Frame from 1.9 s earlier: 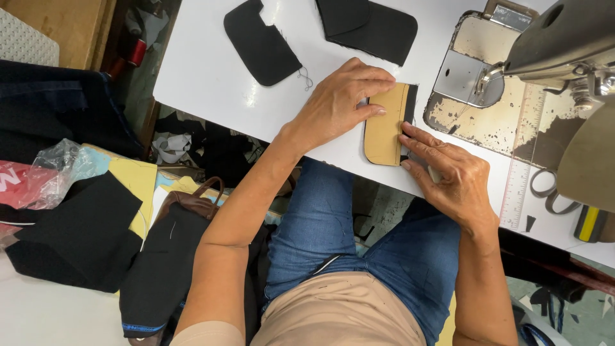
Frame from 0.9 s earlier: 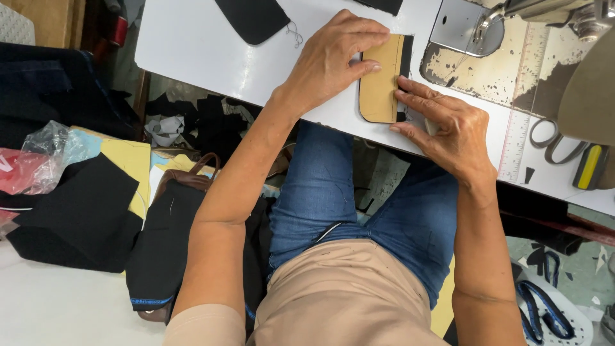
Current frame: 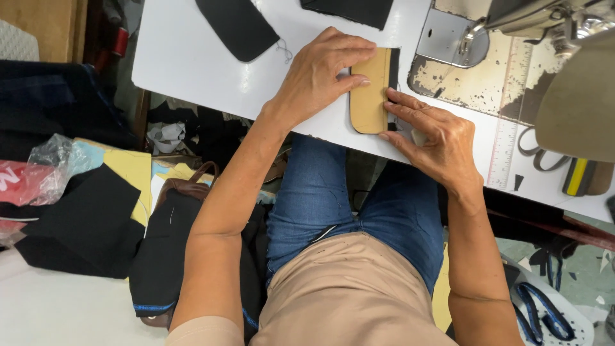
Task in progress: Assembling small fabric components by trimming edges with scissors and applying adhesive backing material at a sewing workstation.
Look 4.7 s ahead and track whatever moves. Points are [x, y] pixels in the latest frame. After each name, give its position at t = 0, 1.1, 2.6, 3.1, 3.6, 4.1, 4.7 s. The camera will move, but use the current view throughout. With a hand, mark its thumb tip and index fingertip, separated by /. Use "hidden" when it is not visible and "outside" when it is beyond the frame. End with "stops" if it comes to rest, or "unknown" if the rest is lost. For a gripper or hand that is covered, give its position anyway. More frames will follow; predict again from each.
white tailor's chalk: hidden hidden [436, 98] [409, 94] [403, 71] [405, 36] [405, 91]
left hand: [368, 80]/[373, 50] [367, 82]/[370, 54] [383, 116]/[377, 58] [383, 117]/[383, 61] [388, 118]/[381, 57] stops
right hand: [380, 131]/[387, 105] [382, 130]/[386, 106] [442, 94]/[449, 74] [409, 93]/[418, 88] [406, 73]/[408, 67] [409, 36]/[406, 31] [408, 93]/[407, 89]

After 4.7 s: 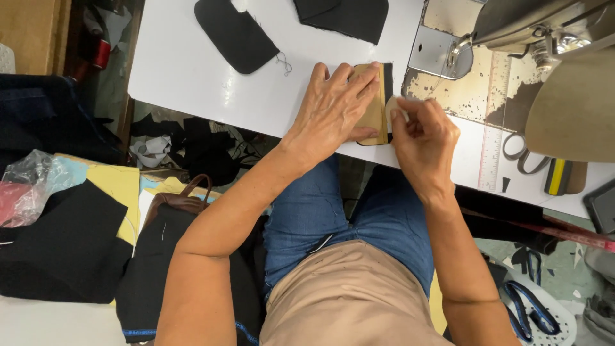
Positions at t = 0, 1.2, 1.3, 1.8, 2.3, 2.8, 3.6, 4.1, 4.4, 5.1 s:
tan cardboard pattern template: [373, 108] [373, 108] [373, 108] [367, 107] [349, 109] [323, 105] [316, 135] [316, 135] [334, 135] [390, 142]
black notched fabric piece: [388, 85] [388, 85] [388, 85] [388, 85] [376, 109] [387, 75] [421, 28] stops
black notched fabric piece with loose thread: [235, 36] [235, 36] [235, 36] [235, 36] [235, 36] [235, 36] [235, 36] [235, 36] [233, 42] [344, 112]
white tailor's chalk: [395, 109] [395, 136] [397, 149] [395, 165] [394, 168] [393, 131] [363, 120] [365, 181] hidden hidden
left hand: [379, 133]/[372, 77] [376, 140]/[372, 76] [379, 141]/[371, 76] [374, 152]/[372, 112] [351, 148]/[349, 126] [328, 136]/[324, 119] [214, 23]/[223, 32] [310, 83]/[310, 74] [270, 72]/[260, 56] [355, 137]/[359, 127]
right hand: [398, 110]/[397, 107] [397, 139]/[399, 135] [400, 148]/[402, 143] [396, 165]/[396, 160] [389, 165]/[392, 166] [394, 130]/[395, 126] [364, 117]/[365, 118] [339, 169]/[341, 161] [332, 156]/[335, 151] [414, 163]/[410, 158]

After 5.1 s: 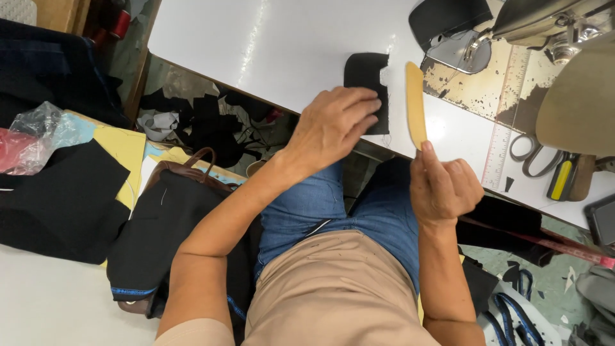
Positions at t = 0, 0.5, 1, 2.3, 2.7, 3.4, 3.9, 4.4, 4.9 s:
tan cardboard pattern template: [415, 104] [364, 94] [360, 91] [370, 72] [378, 43] [381, 42] [379, 44] [378, 43] [375, 39]
black notched fabric piece with loose thread: [366, 86] [381, 97] [381, 97] [369, 86] [383, 38] stops
left hand: [372, 117]/[378, 107] [353, 88]/[351, 55] [347, 88]/[358, 60] [354, 50]/[385, 39] [367, 21]/[403, 17] [368, 22]/[405, 14] [369, 22]/[404, 16] [369, 22]/[404, 15] [371, 17]/[405, 9]
right hand: [428, 147]/[425, 141] [381, 131]/[376, 133] [373, 130]/[372, 135] [403, 120]/[407, 117] [411, 113]/[413, 113] stops

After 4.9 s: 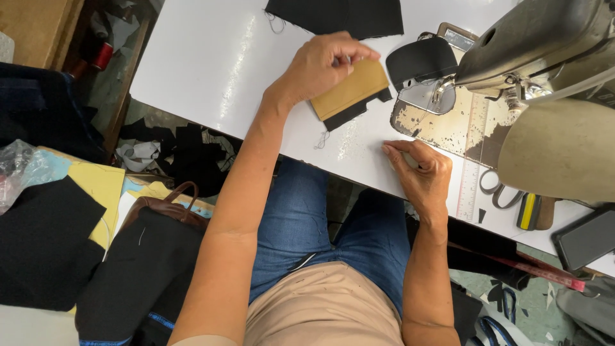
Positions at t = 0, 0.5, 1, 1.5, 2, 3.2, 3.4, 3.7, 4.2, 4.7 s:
tan cardboard pattern template: [351, 88] [327, 47] [275, 83] [275, 83] [275, 83] [292, 98] [337, 117] [354, 129] [353, 133] [349, 131]
black notched fabric piece with loose thread: [348, 113] [348, 113] [348, 113] [375, 113] [349, 118] [365, 120] stops
left hand: [347, 62]/[378, 57] [327, 15]/[338, 13] [340, 65]/[349, 45] [373, 80]/[371, 82] [347, 133]/[353, 118] [276, 91]/[269, 66] [314, 96]/[312, 68] [337, 116]/[340, 98] [335, 115]/[337, 91] [334, 115]/[335, 87]
right hand: [385, 149]/[388, 147] [386, 151]/[389, 151] [387, 149]/[389, 147] [387, 149]/[390, 147] [385, 150]/[388, 147] [370, 165]/[368, 155] [369, 165]/[368, 155] [370, 164]/[372, 158] [373, 164]/[374, 153] [370, 162]/[366, 153]

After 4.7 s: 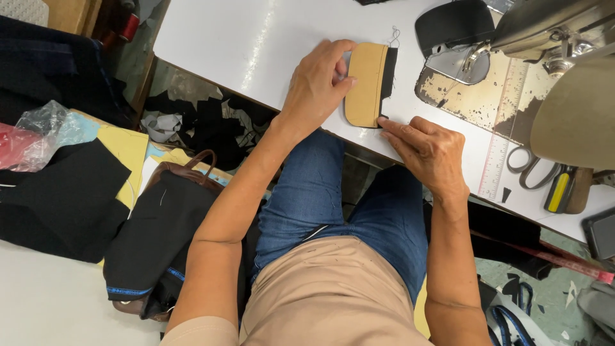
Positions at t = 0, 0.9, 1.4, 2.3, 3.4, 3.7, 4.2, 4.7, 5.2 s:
left hand: [353, 78]/[355, 47] [370, 47]/[376, 45] [372, 48]/[377, 49] [369, 48]/[376, 49] [365, 48]/[375, 52] [366, 49]/[376, 53] [368, 52]/[378, 52] [368, 52]/[376, 51] [364, 49]/[375, 52]

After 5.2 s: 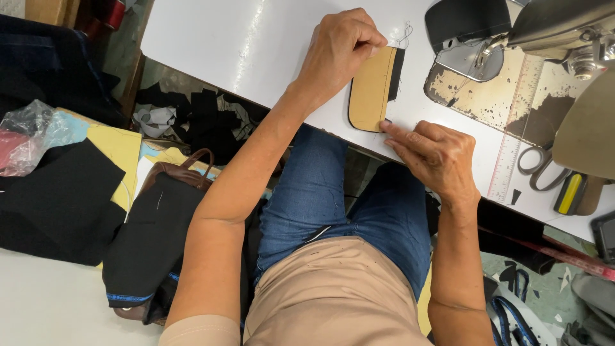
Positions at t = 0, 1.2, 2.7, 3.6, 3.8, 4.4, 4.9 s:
tan cardboard pattern template: [371, 89] [369, 89] [375, 67] [393, 91] [397, 93] [390, 90] [390, 90]
white tailor's chalk: hidden hidden hidden hidden hidden [432, 85] [415, 70]
left hand: [372, 43]/[385, 46] [376, 46]/[384, 47] [379, 99]/[388, 61] [399, 105]/[406, 62] [400, 107]/[408, 66] [393, 105]/[395, 64] [404, 107]/[401, 65]
right hand: [389, 136]/[387, 123] [389, 137]/[383, 124] [392, 135]/[388, 130] [420, 136]/[413, 124] [447, 122]/[439, 113] [431, 84]/[441, 74] [410, 75]/[416, 52]

